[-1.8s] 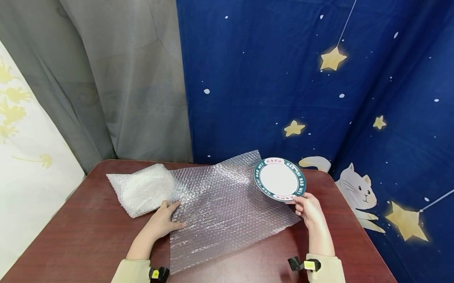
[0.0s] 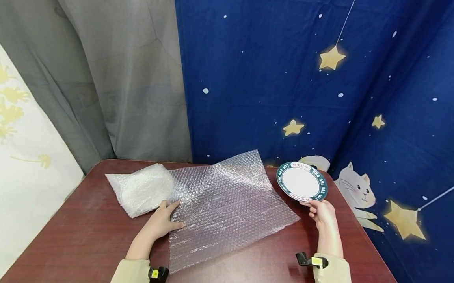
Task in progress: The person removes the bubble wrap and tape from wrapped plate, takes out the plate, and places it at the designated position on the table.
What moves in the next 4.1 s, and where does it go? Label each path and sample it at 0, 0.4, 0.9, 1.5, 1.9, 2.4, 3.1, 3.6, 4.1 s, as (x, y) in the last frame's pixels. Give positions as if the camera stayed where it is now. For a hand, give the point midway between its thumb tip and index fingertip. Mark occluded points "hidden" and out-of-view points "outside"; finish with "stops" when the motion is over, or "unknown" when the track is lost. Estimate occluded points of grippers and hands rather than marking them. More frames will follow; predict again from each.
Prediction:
white plate with teal lettered rim: (302, 182) (305, 186) (308, 189) (309, 191) (309, 192) (309, 193) (308, 192) stops
right hand: (306, 198) (307, 201) (309, 204) (310, 205) stops

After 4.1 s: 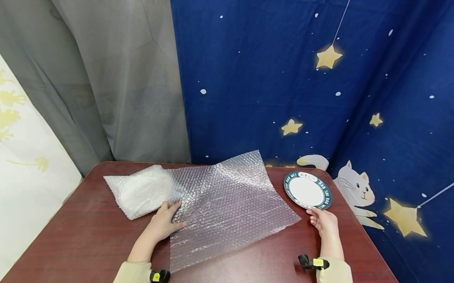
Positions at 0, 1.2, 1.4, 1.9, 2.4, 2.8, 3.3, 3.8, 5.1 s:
left hand: (178, 214) (170, 210) (166, 209) (155, 203) (134, 197) (120, 195) (109, 196) (102, 196) (106, 199)
right hand: (309, 208) (303, 204) (289, 197) (250, 189) (223, 189) (200, 192) (183, 198) (171, 201) (153, 204)

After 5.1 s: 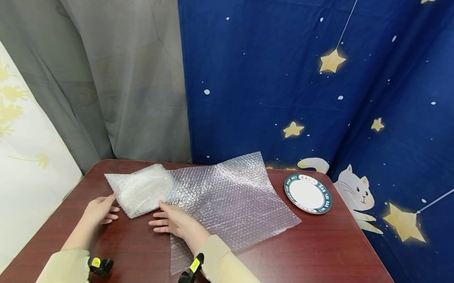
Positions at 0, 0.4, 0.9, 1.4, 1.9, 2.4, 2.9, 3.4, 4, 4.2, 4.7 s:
bubble-wrapped plate: (145, 189) (145, 189) (145, 189) (144, 192) (144, 191) (142, 193) (139, 194) (136, 194) (132, 191) (131, 188) (131, 185)
left hand: (107, 197) (110, 198) (115, 200) (114, 204) (117, 207) (115, 208) (115, 212) (111, 214) (107, 211) (106, 210) (105, 206)
right hand: (154, 204) (150, 205) (148, 205) (145, 208) (145, 208) (146, 209) (147, 209) (146, 207) (145, 203) (145, 202) (146, 197)

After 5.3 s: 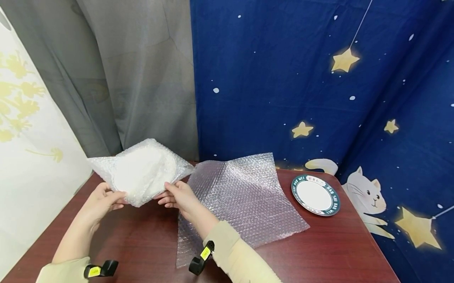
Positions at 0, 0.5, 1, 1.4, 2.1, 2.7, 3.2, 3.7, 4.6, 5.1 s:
bubble-wrapped plate: (143, 172) (144, 169) (153, 172) (164, 175) (182, 178) (201, 181) (215, 185) (223, 188) (229, 194) (227, 194)
left hand: (117, 191) (117, 188) (128, 190) (138, 190) (158, 195) (177, 198) (191, 200) (200, 202) (205, 205) (204, 204)
right hand: (160, 187) (161, 184) (170, 189) (179, 192) (197, 197) (215, 201) (228, 205) (235, 209) (238, 215) (236, 216)

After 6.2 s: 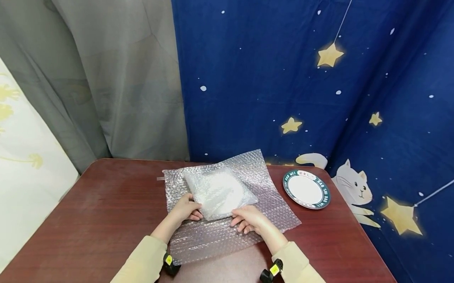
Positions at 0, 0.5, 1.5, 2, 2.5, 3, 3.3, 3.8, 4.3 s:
left hand: (195, 203) (195, 203) (196, 200) (196, 200) (195, 199) (195, 198) (193, 194) (198, 197) (202, 198)
right hand: (228, 216) (237, 211) (235, 186) (233, 189) (232, 192) (232, 192) (233, 194) stops

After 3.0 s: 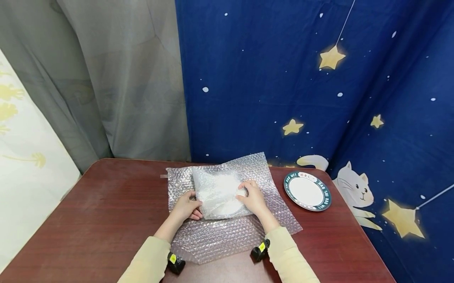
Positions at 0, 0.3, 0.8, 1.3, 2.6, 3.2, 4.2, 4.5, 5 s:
left hand: (196, 198) (194, 195) (199, 197) (203, 199) (192, 201) (177, 203) (162, 215) stops
right hand: (233, 193) (234, 194) (234, 194) (236, 196) (240, 199) (240, 200) stops

